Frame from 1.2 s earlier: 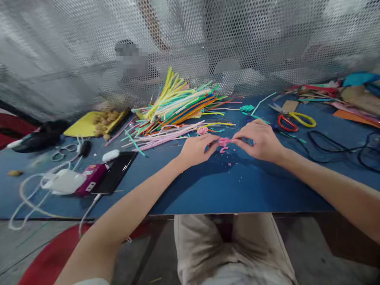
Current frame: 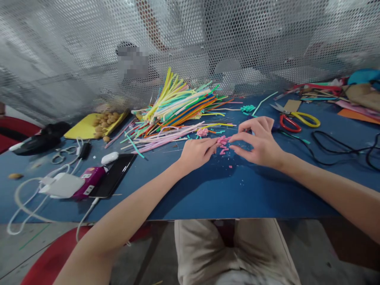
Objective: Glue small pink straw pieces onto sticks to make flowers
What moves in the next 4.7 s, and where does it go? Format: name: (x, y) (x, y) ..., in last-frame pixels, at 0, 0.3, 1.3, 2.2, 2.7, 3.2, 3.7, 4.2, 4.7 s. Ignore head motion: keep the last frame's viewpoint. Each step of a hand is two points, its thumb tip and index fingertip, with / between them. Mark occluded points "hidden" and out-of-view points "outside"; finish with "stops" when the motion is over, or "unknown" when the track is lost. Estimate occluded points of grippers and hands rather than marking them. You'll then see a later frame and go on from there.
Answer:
pink straw flower on a stick: (223, 142) (224, 144) (225, 144) (225, 145) (226, 146) (222, 137) (219, 132) (210, 129) (211, 128)
left hand: (219, 146)/(220, 144) (220, 147)/(220, 145) (220, 147)/(223, 141) (220, 148)/(223, 142) (220, 150)/(224, 143) (217, 143)/(216, 141) (214, 139)/(212, 140) (207, 132)/(206, 134) (213, 134)/(208, 141)
right hand: (232, 145)/(232, 141) (231, 146)/(230, 142) (231, 146)/(229, 145) (235, 144)/(229, 140) (233, 146)/(233, 146) (239, 136)/(240, 139) (226, 149)/(226, 150) (225, 154)/(224, 154) (224, 154)/(225, 155)

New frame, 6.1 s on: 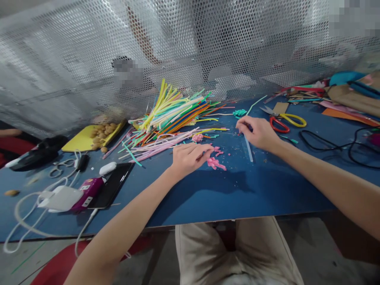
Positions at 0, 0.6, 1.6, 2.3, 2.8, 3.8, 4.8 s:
pink straw flower on a stick: (214, 163) (211, 159) (207, 156) (208, 156) (208, 157) (217, 164) (222, 170)
dark blue hot glue gun: (249, 128) (251, 128) (241, 134) (242, 134) (242, 134) (249, 127) (252, 130)
small pink straw piece: (214, 148) (212, 145) (207, 142) (208, 142) (208, 142) (218, 154) (221, 158)
left hand: (210, 152)/(210, 150) (206, 148)/(208, 146) (202, 144)/(202, 143) (202, 145)/(203, 144) (202, 145)/(203, 144) (211, 157)/(215, 156) (218, 161)/(218, 157)
right hand: (239, 127)/(238, 129) (254, 132)/(251, 125) (241, 138)/(240, 151) (240, 139)/(242, 152) (239, 139)/(244, 153) (254, 130)/(248, 120) (222, 161)/(222, 155)

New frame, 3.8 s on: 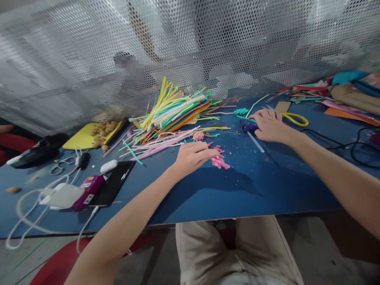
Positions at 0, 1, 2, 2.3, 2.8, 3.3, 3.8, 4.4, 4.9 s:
pink straw flower on a stick: (218, 162) (224, 168) (222, 154) (221, 152) stops
small pink straw piece: (220, 153) (222, 156) (231, 133) (229, 140) (225, 147) (224, 148) (225, 148) hidden hidden
left hand: (213, 155)/(216, 155) (220, 160)/(220, 156) (216, 158)/(214, 154) (214, 156)/(215, 151) (214, 154)/(214, 151) stops
right hand: (255, 129)/(250, 119) (224, 160)/(224, 154) (232, 135)/(230, 135) (231, 141)/(230, 141) (226, 148)/(228, 149) (227, 149)/(226, 151) (227, 149)/(228, 149) stops

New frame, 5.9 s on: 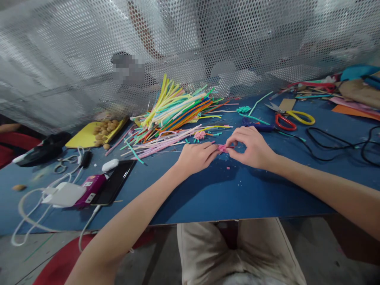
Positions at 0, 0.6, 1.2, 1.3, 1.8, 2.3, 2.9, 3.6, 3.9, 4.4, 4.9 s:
pink straw flower on a stick: (223, 148) (222, 147) (223, 147) (223, 147) (223, 148) (220, 142) (218, 142) (215, 138) (209, 136) (215, 139) (224, 163)
left hand: (217, 153)/(216, 149) (217, 151)/(214, 148) (217, 152)/(215, 147) (217, 152)/(216, 147) (218, 153)/(215, 148) (215, 147)/(213, 145) (214, 146)/(211, 144) (209, 143)/(210, 142) (200, 135)/(200, 142) (207, 144)/(210, 139) (220, 161)/(219, 155)
right hand: (228, 149)/(229, 149) (231, 141)/(234, 142) (230, 143)/(232, 144) (229, 146)/(230, 145) (227, 147)/(230, 147) (244, 133)/(245, 141) (239, 139)/(239, 145) (234, 138)/(232, 139) (235, 137)/(233, 138) (232, 140)/(233, 141) (230, 152)/(231, 151)

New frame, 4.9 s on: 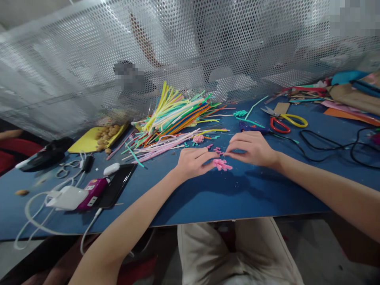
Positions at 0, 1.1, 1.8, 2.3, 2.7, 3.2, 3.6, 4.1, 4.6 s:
pink straw flower on a stick: (221, 165) (217, 151) (218, 147) (218, 145) (215, 141) (209, 140) (214, 142) (216, 144) (223, 161)
left hand: (217, 163)/(216, 157) (210, 151)/(211, 149) (211, 150)/(212, 146) (213, 151)/(213, 147) (209, 146)/(209, 143) (206, 144)/(204, 141) (209, 146)/(208, 144) (211, 147)/(209, 145) (215, 158)/(216, 155)
right hand: (226, 154)/(228, 153) (231, 141)/(228, 145) (226, 149)/(225, 145) (227, 145)/(227, 145) (228, 146)/(228, 147) (218, 159)/(214, 152) (219, 150)/(221, 150) (220, 147)/(221, 148) (226, 153)/(222, 151)

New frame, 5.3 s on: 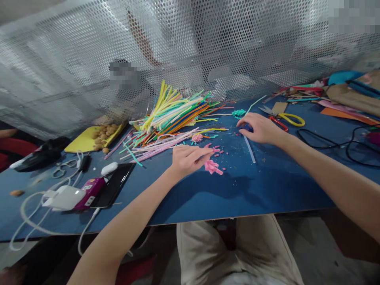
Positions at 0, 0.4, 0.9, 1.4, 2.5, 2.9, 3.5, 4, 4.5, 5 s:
pink straw flower on a stick: (212, 167) (207, 165) (197, 154) (203, 160) (205, 163) (204, 163) (205, 163) (212, 164) (221, 169) (224, 174)
dark blue hot glue gun: (248, 127) (249, 129) (250, 112) (243, 136) (242, 138) (243, 138) (242, 138) (248, 122) (252, 128) (252, 128)
small pink straw piece: (214, 150) (210, 146) (203, 138) (207, 142) (209, 143) (209, 143) (209, 143) (218, 155) (220, 161) (221, 162)
left hand: (210, 154)/(211, 152) (208, 150)/(207, 149) (201, 142)/(199, 141) (204, 146)/(203, 144) (204, 148)/(203, 145) (205, 147)/(204, 146) (205, 148)/(204, 146) (208, 154)/(214, 155) (215, 161)/(219, 161) (219, 167)/(217, 164)
right hand: (240, 132)/(239, 129) (250, 135)/(249, 127) (244, 119)/(243, 125) (256, 133)/(241, 154) (251, 134)/(246, 156) (251, 135)/(246, 156) (250, 137)/(248, 156) (248, 129)/(249, 122) (227, 158)/(223, 149) (223, 165)/(219, 152)

